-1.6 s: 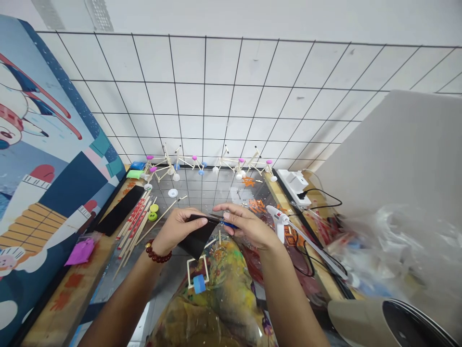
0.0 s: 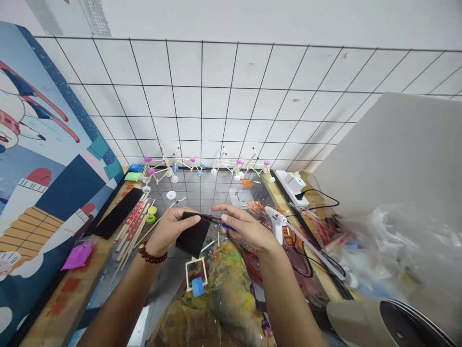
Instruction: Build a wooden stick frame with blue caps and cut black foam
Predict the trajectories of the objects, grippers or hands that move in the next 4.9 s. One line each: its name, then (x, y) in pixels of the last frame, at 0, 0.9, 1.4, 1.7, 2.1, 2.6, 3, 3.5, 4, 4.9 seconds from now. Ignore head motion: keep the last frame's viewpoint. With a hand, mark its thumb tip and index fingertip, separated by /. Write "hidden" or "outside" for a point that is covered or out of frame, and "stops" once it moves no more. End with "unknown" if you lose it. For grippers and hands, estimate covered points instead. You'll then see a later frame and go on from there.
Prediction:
small blue-handled snips: (220, 224) (217, 224) (214, 224) stops
left hand: (202, 218)/(203, 220) (206, 222)/(207, 224) (205, 223)/(204, 227) (204, 225)/(204, 227) (203, 224)/(201, 228) (204, 223)/(205, 221) (206, 225)/(204, 223) (202, 218)/(205, 221) (203, 222)/(204, 224) (204, 223)/(202, 229)
right hand: (219, 215)/(212, 211) (215, 214)/(209, 212) (212, 218)/(213, 217) stops

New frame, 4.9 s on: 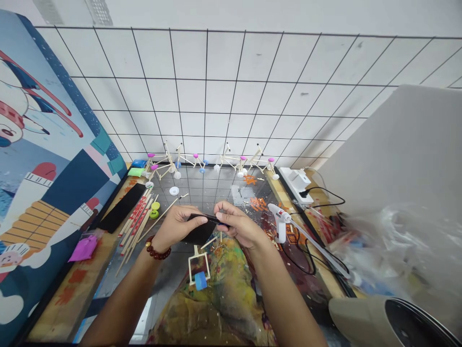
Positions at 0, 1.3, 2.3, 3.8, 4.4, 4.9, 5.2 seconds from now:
left hand: (208, 219)/(205, 225) (205, 221)/(204, 225) (205, 221)/(202, 227) (203, 214)/(206, 214) (202, 214)/(204, 214) stops

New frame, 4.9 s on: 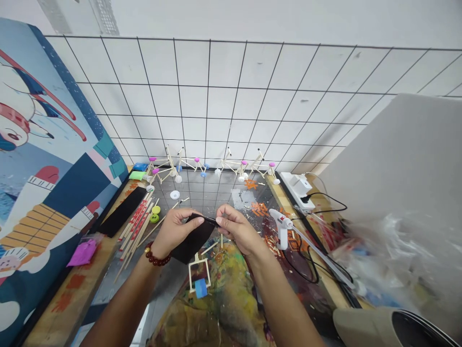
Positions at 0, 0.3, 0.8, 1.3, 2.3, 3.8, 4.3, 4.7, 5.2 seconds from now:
right hand: (215, 218)/(221, 220) (214, 217)/(219, 221) (213, 217)/(217, 221) (212, 217)/(216, 220) (212, 217)/(213, 222) stops

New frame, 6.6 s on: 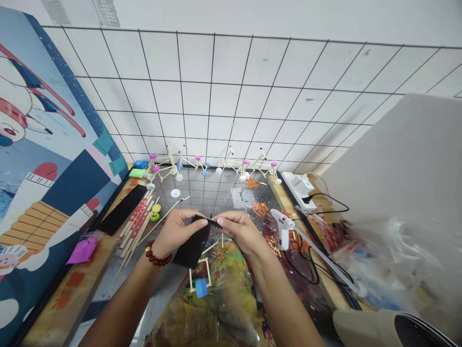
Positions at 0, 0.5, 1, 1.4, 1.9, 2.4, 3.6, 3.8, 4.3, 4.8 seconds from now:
black foam sheet: (192, 243) (188, 249) (192, 245) (194, 244) (197, 240) (202, 237) (215, 223) (218, 225) (212, 232) (200, 230)
small blue-handled snips: (215, 223) (215, 224) (213, 225) (214, 225) (219, 222) (228, 214) (223, 210) (226, 206) (224, 215) (224, 210)
left hand: (208, 221)/(208, 223) (209, 224)/(209, 224) (208, 223)/(207, 226) (207, 224)/(207, 226) (209, 222)/(209, 216) (209, 218)/(210, 219) (211, 224)/(222, 212) (220, 235)/(225, 207) (213, 228)/(212, 222) (206, 214)/(206, 216)
right hand: (216, 219)/(212, 222) (214, 220)/(219, 221) (212, 219)/(218, 220) (212, 219)/(217, 220) (219, 215)/(220, 217) (217, 215)/(219, 222) (212, 213)/(218, 217) (219, 211)/(223, 213) (220, 227)/(221, 224) (219, 213)/(219, 218)

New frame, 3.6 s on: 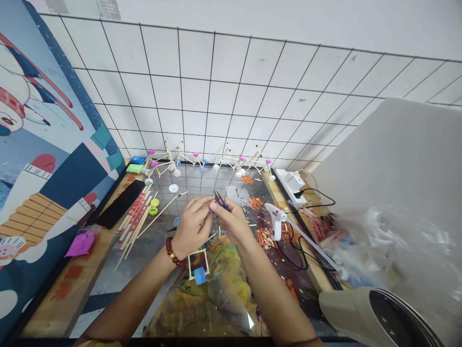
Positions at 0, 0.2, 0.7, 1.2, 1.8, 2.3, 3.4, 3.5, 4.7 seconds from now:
black foam sheet: (214, 214) (216, 216) (211, 222) (200, 220) (194, 219) (196, 221) stops
small blue-handled snips: (222, 201) (224, 198) (223, 206) (222, 201) (221, 207) (220, 209) (222, 211) stops
left hand: (211, 215)/(221, 203) (219, 225)/(224, 198) (212, 218)/(212, 213) (206, 205)/(205, 208) (202, 203)/(200, 207) (205, 206)/(204, 209) (208, 212)/(208, 209) stops
right hand: (212, 204)/(217, 209) (218, 202)/(221, 205) (219, 216)/(220, 215) (218, 204)/(217, 209) (220, 206)/(219, 215) (217, 210)/(215, 216) stops

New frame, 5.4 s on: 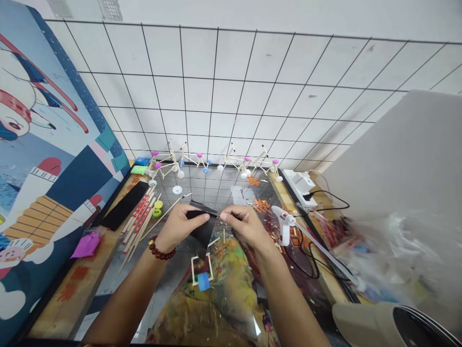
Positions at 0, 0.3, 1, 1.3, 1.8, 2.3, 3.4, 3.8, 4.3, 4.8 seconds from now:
black foam sheet: (203, 227) (201, 223) (203, 223) (203, 224) (203, 222) (203, 226) (213, 211) (220, 216) (224, 202) (190, 201)
small blue-handled snips: (225, 215) (226, 212) (224, 214) (224, 213) (228, 215) (227, 215) (222, 209) (229, 203) (242, 206) (229, 207)
left hand: (212, 217)/(213, 215) (210, 212)/(210, 211) (211, 216)/(212, 216) (211, 216)/(212, 216) (210, 215)/(211, 215) (212, 217)/(212, 219) (211, 212)/(216, 196) (227, 239)/(224, 198) (202, 197)/(222, 221) (197, 198)/(197, 193)
right hand: (220, 215)/(220, 221) (223, 212)/(220, 219) (219, 215)/(220, 221) (219, 216)/(221, 221) (219, 216)/(219, 219) (218, 216)/(221, 222) (206, 219)/(213, 211) (217, 206)/(222, 211) (228, 206)/(229, 207) (212, 211)/(215, 206)

